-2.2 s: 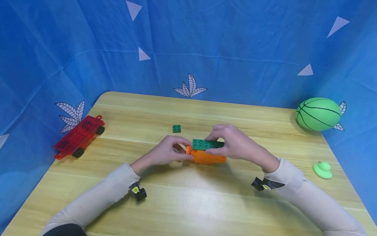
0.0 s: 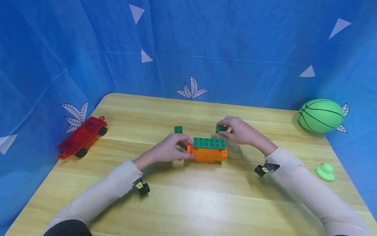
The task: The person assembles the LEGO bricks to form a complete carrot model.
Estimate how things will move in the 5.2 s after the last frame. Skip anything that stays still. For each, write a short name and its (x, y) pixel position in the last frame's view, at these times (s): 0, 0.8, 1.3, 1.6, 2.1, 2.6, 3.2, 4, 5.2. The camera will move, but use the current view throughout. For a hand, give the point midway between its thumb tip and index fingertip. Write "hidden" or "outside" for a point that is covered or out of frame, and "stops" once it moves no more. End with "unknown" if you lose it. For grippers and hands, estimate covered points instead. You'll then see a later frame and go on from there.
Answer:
small green square LEGO brick: (221, 129) (225, 128) (224, 134) (223, 134) (223, 134) (223, 135) (224, 140) hidden hidden
small green square LEGO brick: (178, 130) (178, 130) (178, 130) (178, 130) (178, 130) (178, 130) (178, 129) (185, 128) (192, 132)
left hand: (194, 152) (211, 136) (213, 140) (212, 140) (213, 139) (210, 130) (183, 128) (190, 129) (198, 135)
right hand: (218, 131) (223, 131) (221, 136) (219, 136) (220, 137) (219, 139) (208, 141) (205, 140) (205, 140)

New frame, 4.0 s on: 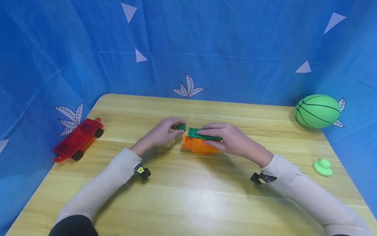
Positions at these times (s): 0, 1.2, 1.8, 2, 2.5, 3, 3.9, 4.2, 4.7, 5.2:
orange LEGO carrot with green top: (203, 142) (201, 143) (202, 143) (202, 142) (202, 143) (202, 143) (204, 140) (204, 135) (204, 133) (205, 132)
small green square LEGO brick: hidden hidden hidden (220, 134) (220, 136) (219, 135) (220, 130) (221, 119) (219, 114) (221, 114)
small green square LEGO brick: (181, 127) (188, 131) (188, 132) (187, 132) (188, 134) (187, 135) (190, 128) (190, 116) (189, 114) (191, 112)
left hand: (187, 128) (194, 134) (195, 134) (195, 136) (195, 138) (194, 138) (194, 142) (194, 131) stops
right hand: (202, 139) (201, 139) (204, 139) (209, 137) (211, 141) (210, 141) (215, 144) (218, 133) stops

